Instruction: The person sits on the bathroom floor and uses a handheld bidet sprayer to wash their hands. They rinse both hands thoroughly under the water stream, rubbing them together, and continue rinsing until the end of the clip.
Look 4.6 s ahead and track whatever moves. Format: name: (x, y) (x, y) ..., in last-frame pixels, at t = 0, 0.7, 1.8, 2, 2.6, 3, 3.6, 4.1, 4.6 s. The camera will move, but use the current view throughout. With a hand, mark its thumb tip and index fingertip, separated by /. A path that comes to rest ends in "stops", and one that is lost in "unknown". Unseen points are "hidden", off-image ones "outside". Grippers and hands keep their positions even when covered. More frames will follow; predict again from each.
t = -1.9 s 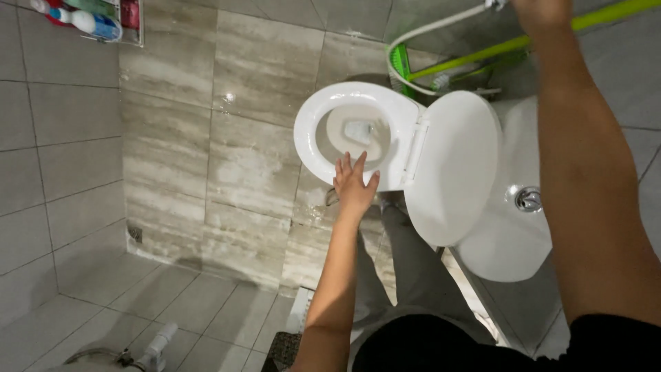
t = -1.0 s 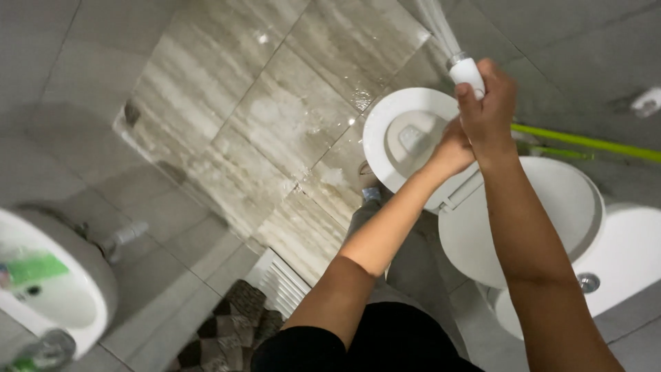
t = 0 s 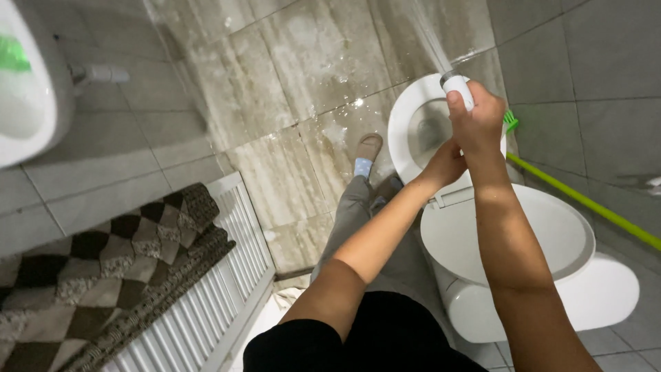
white handheld bidet sprayer with hose: (459, 92) (346, 116) (323, 113) (382, 95) (527, 147) (481, 138) (402, 137) (355, 143) (317, 163)
left hand: (476, 154)/(479, 138) (395, 154)/(396, 150) (367, 170)/(362, 148) (418, 170)/(413, 141) (523, 221)/(526, 197) (495, 211)/(494, 183) (443, 189)/(436, 166) (407, 183)/(399, 164) (379, 183)/(377, 175)
right hand: (448, 91)/(456, 101) (320, 129)/(346, 127) (305, 120)/(318, 124) (369, 91)/(377, 113) (539, 142)/(524, 169) (485, 131)/(476, 156) (385, 135)/(401, 152) (332, 149)/(353, 157) (291, 175)/(314, 175)

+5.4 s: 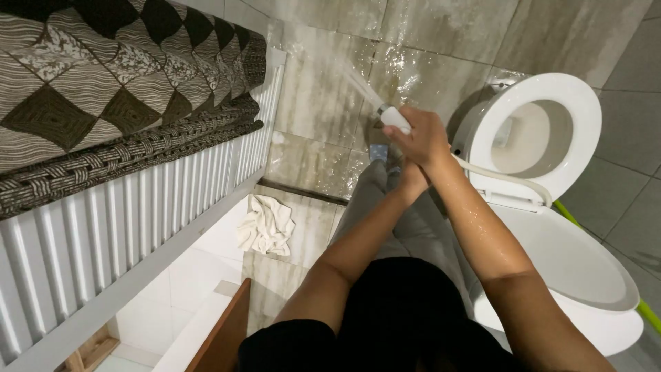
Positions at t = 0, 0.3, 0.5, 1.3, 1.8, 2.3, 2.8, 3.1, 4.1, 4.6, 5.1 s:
white handheld bidet sprayer with hose: (395, 120) (415, 128) (414, 143) (459, 131) (409, 98) (411, 72) (444, 43) (458, 38) (483, 94) (531, 95) (539, 78)
left hand: (428, 144)/(435, 134) (447, 161)/(444, 146) (454, 162)/(450, 149) (470, 152)/(472, 138) (426, 121)/(439, 116) (440, 115)/(447, 111) (468, 112)/(467, 102) (477, 107)/(474, 105) (518, 157)/(520, 152) (533, 163)/(534, 155) (529, 147)/(530, 142)
right hand: (384, 129)/(398, 123) (405, 140)/(418, 126) (409, 154)/(420, 137) (464, 139)/(463, 125) (401, 99)/(414, 97) (402, 68)/(416, 78) (433, 31)/(444, 46) (450, 21)/(460, 41) (474, 88)/(490, 108) (530, 94)/(534, 105) (556, 74)/(546, 87)

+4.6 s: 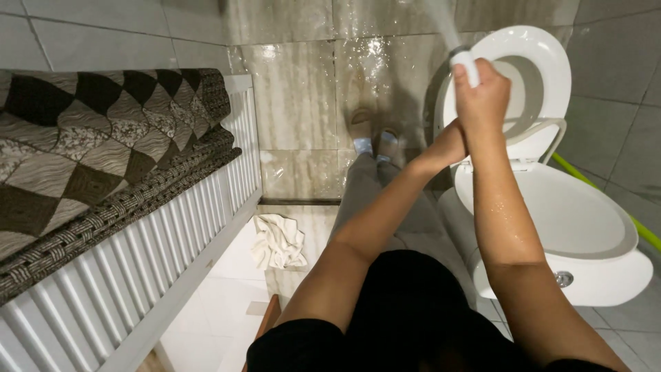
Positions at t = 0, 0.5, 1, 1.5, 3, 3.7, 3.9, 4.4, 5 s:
white handheld bidet sprayer with hose: (465, 66) (466, 47) (420, 43) (416, 41) (445, 47) (530, 157) (518, 192) (481, 229) (439, 226)
left hand: (490, 130)/(492, 121) (484, 115)/(485, 109) (457, 104)/(455, 98) (451, 104)/(448, 92) (464, 119)/(464, 114) (471, 214)/(487, 204) (464, 242)/(482, 228) (431, 272)/(447, 254) (393, 252)/(405, 241)
right hand: (454, 69)/(465, 77) (466, 46)/(469, 58) (411, 44)/(423, 60) (404, 43)/(418, 59) (439, 44)/(445, 60) (536, 157)/(516, 165) (528, 192)/(504, 201) (498, 232)/(473, 237) (450, 231)/(436, 226)

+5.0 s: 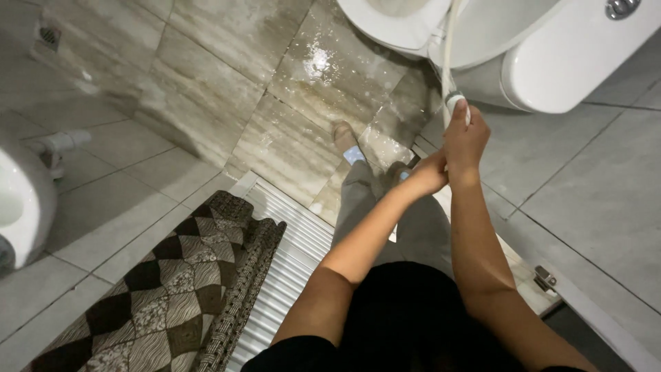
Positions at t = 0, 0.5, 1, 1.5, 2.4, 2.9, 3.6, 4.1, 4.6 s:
white handheld bidet sprayer with hose: (458, 107) (452, 96) (388, 5) (327, 35) (353, 158) (343, 186) (354, 182) (368, 185) (367, 179)
left hand: (455, 170)/(455, 151) (453, 147)/(447, 128) (444, 57)/(444, 41) (392, 57)/(390, 45) (382, 142)/(383, 130) (369, 161)/(369, 155) (338, 192)/(335, 190) (359, 180)/(358, 176) (355, 168)/(353, 163)
right hand: (457, 100)/(449, 111) (464, 92)/(454, 93) (367, 8)/(397, 18) (300, 46)/(327, 42) (342, 180)/(350, 164) (341, 197)/(347, 181) (359, 193)/(354, 180) (371, 195)/(375, 180) (371, 191)/(373, 174)

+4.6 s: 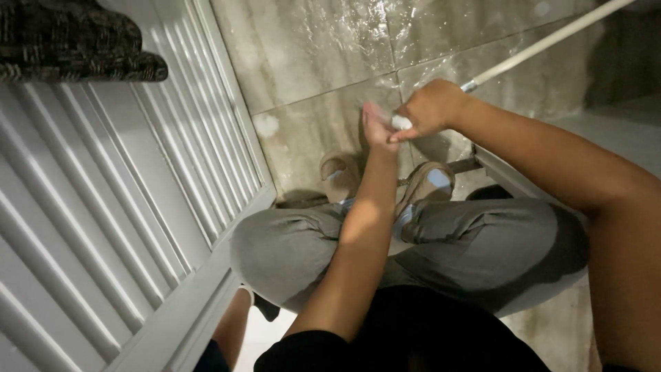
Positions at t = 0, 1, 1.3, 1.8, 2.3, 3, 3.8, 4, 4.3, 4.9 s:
white handheld bidet sprayer with hose: (403, 122) (490, 125) (505, 115) (461, 120) (440, 74) (413, 89) (385, 27) (385, 28) (411, 4) (385, 49)
left hand: (369, 108)/(369, 102) (419, 122)/(422, 122) (430, 117)/(434, 113) (432, 117)/(442, 112) (426, 77)/(450, 69) (427, 107)/(459, 83) (405, 46)/(424, 25) (408, 40)/(431, 20) (420, 25)/outside (405, 56)/(428, 31)
right hand: (395, 145)/(415, 123) (468, 140)/(503, 138) (488, 127)/(523, 126) (445, 137)/(475, 127) (420, 90)/(454, 77) (396, 108)/(424, 91) (371, 59)/(404, 32) (373, 60)/(401, 27) (399, 45)/outside (370, 80)/(400, 51)

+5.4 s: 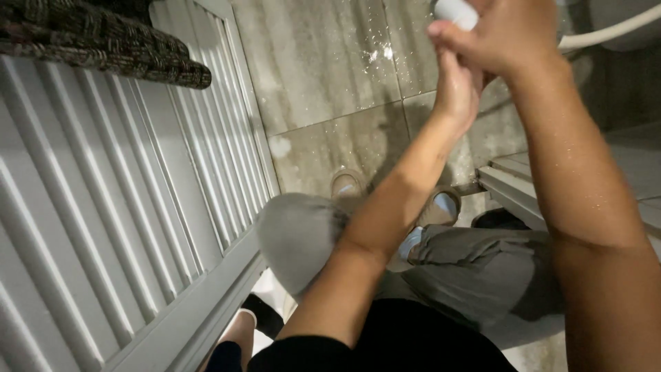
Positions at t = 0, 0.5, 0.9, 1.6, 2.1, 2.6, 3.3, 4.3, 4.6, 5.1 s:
white handheld bidet sprayer with hose: (455, 12) (505, 54) (531, 83) (610, 14) (551, 5) outside outside outside outside outside
left hand: (426, 42)/(474, 21) outside (439, 11)/(452, 4) (487, 4)/outside outside (386, 3)/outside outside outside outside outside
right hand: (430, 39)/(456, 11) (486, 75)/(506, 67) (512, 84)/(537, 103) (580, 25)/(600, 23) (533, 19)/(551, 15) outside/(538, 0) outside outside outside outside

